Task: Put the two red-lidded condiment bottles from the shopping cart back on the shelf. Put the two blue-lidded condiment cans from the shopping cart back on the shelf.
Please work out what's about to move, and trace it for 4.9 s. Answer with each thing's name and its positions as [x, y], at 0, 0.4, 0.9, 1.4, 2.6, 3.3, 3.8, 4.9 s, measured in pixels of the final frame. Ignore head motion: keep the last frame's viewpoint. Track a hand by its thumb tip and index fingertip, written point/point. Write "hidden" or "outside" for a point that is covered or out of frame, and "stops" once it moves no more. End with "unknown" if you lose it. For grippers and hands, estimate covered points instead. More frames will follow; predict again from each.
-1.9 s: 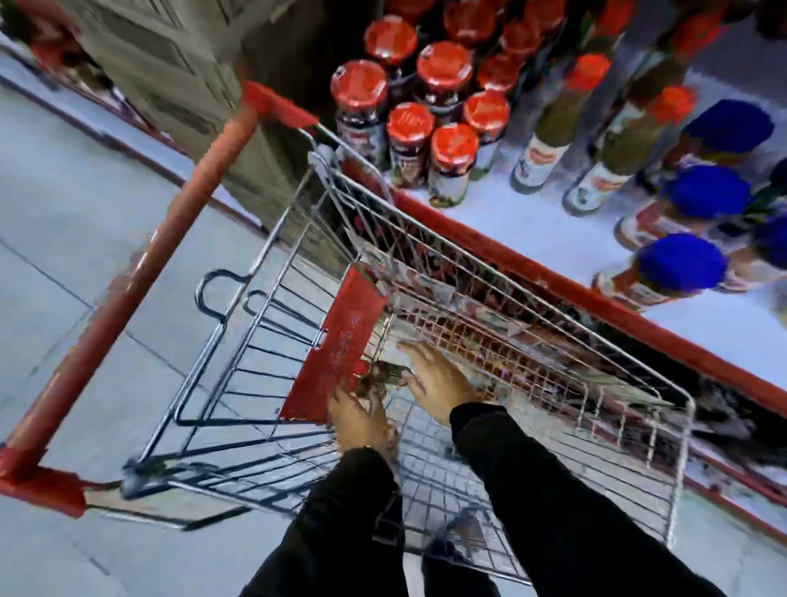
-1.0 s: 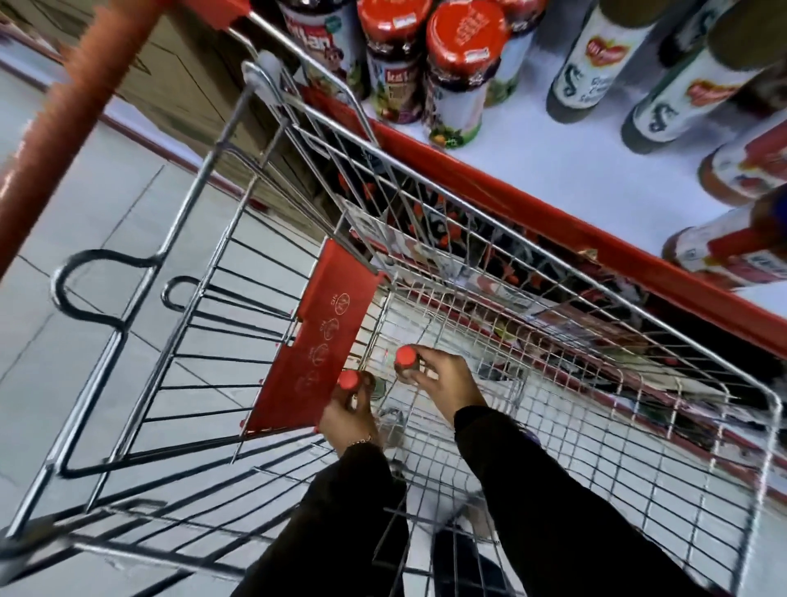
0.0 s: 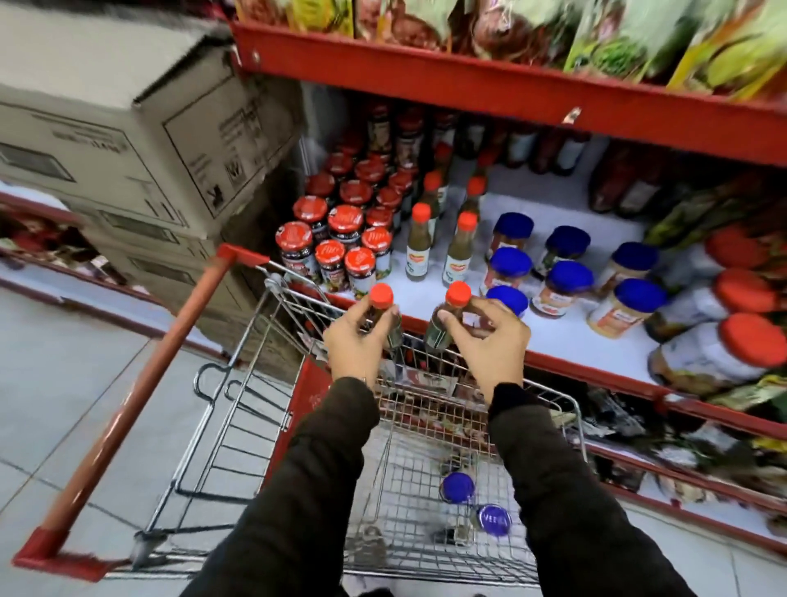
red-capped green sauce bottle: [386, 322] [401, 281] stops
red-capped green sauce bottle: [445, 320] [452, 291] stops
blue-lidded jar with green label: [456, 487] [456, 487] [456, 487] [456, 487] [458, 466] [555, 349] [570, 327] [565, 324]
blue-lidded jar with orange label: [492, 519] [492, 519] [492, 519] [492, 519] [519, 491] [650, 383] [651, 345] [627, 346]
left hand: [396, 310]/[384, 297] [412, 271]/[406, 257] [412, 272]/[404, 255] [439, 401]/[431, 372] [466, 487]/[451, 456] [565, 372]/[541, 334] [583, 343]/[559, 309] [436, 284]/[423, 252]
right hand: [444, 314]/[456, 304] [448, 286]/[460, 278] [450, 294]/[466, 276] [480, 417]/[488, 395] [508, 513]/[521, 477] [623, 390]/[651, 368] [631, 354]/[658, 326] [492, 293]/[514, 262]

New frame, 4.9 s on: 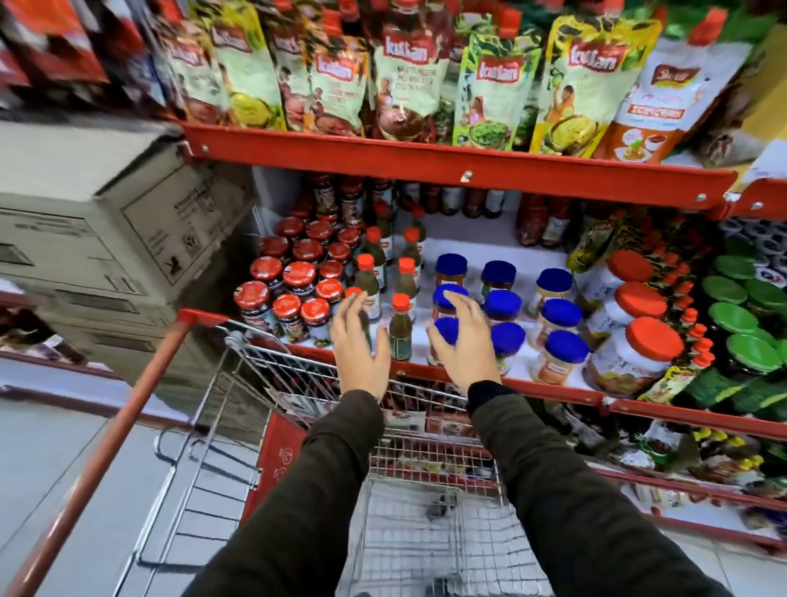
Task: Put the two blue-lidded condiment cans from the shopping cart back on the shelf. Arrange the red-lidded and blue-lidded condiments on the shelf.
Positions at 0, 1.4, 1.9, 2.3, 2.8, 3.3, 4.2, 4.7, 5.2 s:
left hand: [379, 322]/[365, 294] [366, 314]/[351, 307] [359, 318]/[354, 304] [368, 316]/[351, 309] [363, 318]/[359, 305] [365, 323]/[350, 303] [493, 346]/[493, 345] [490, 339]/[490, 342] [511, 372]/[526, 371]
right hand: [429, 324]/[445, 295] [396, 325]/[400, 307] [392, 323]/[400, 309] [392, 324]/[399, 310] [393, 325]/[400, 311] [396, 325]/[411, 301] [537, 320]/[519, 321] [549, 335]/[516, 341] [600, 367]/[585, 366]

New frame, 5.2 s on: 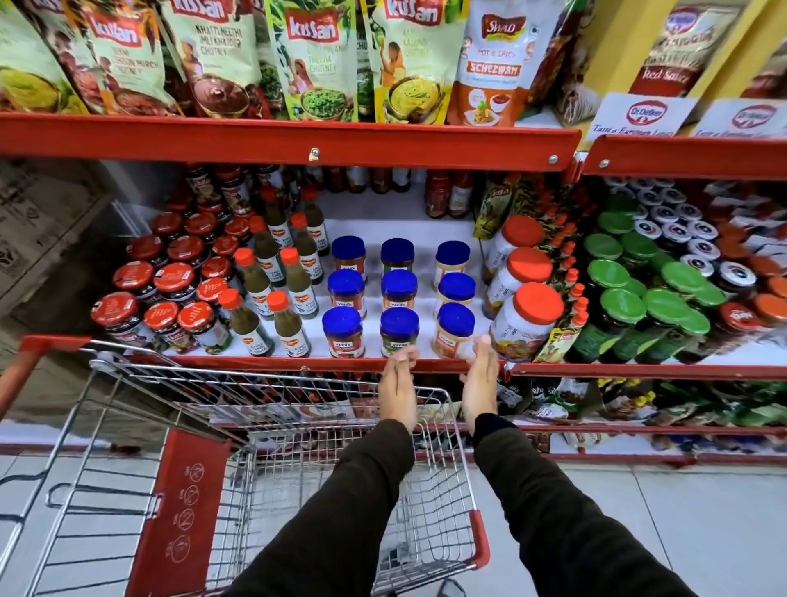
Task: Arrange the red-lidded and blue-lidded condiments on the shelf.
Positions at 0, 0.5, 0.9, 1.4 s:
blue-lidded jar with orange label: [453, 330] [460, 329] [467, 332] [469, 336]
left hand: [403, 356]/[420, 352] [436, 323]/[453, 317] [443, 332]/[446, 328] [447, 341]/[438, 326]
right hand: [485, 339]/[480, 338] [493, 328]/[465, 326] [504, 322]/[476, 325] [535, 334]/[502, 342]

